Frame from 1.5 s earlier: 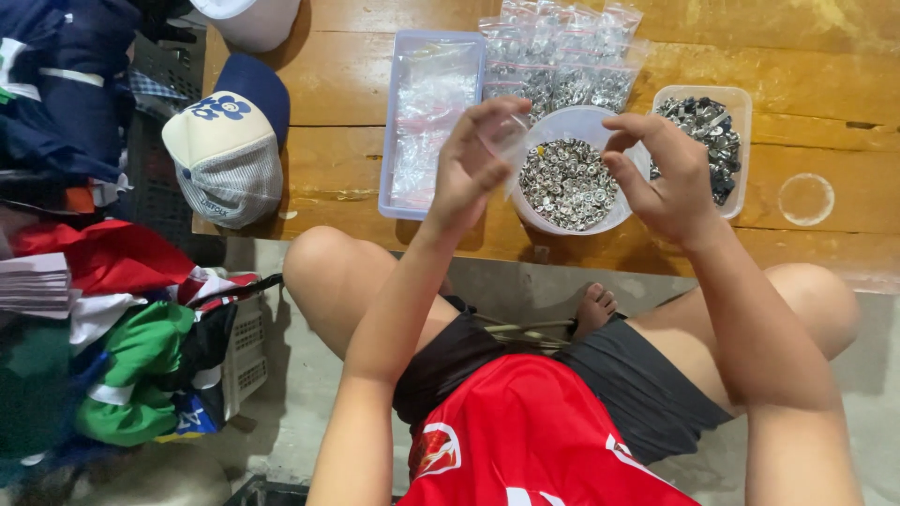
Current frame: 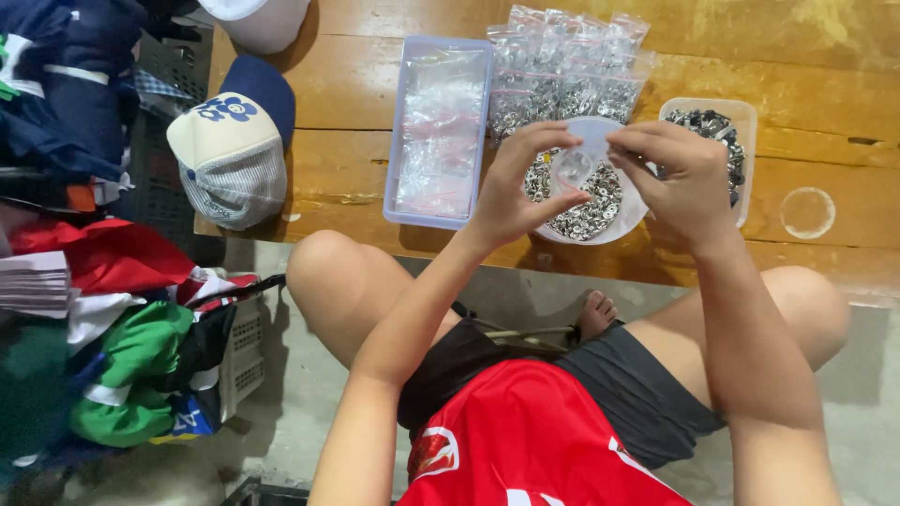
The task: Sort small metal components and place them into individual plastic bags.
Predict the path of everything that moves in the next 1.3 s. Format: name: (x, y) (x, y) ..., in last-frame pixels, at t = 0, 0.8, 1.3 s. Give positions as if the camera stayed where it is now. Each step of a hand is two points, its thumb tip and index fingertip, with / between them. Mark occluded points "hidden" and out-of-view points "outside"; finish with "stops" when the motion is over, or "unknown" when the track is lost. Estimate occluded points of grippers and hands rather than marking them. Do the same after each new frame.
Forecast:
right hand: (608, 151)/(607, 139) (588, 157)/(581, 148) (586, 164)/(579, 154)

